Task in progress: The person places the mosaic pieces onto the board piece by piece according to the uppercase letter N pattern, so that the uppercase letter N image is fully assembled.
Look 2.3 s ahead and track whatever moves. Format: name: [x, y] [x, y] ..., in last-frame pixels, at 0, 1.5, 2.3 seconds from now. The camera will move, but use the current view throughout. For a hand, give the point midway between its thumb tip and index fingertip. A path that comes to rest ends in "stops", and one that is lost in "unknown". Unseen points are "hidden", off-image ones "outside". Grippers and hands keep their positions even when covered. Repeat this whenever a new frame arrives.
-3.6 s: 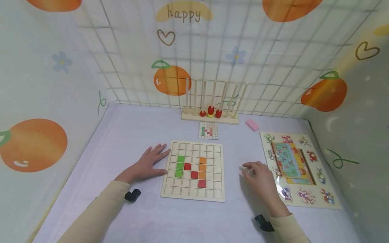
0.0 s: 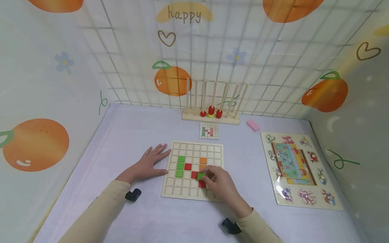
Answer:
green square mosaic tile: [201, 176] [178, 181] [178, 181]
right hand: [199, 175] [179, 180] [202, 173]

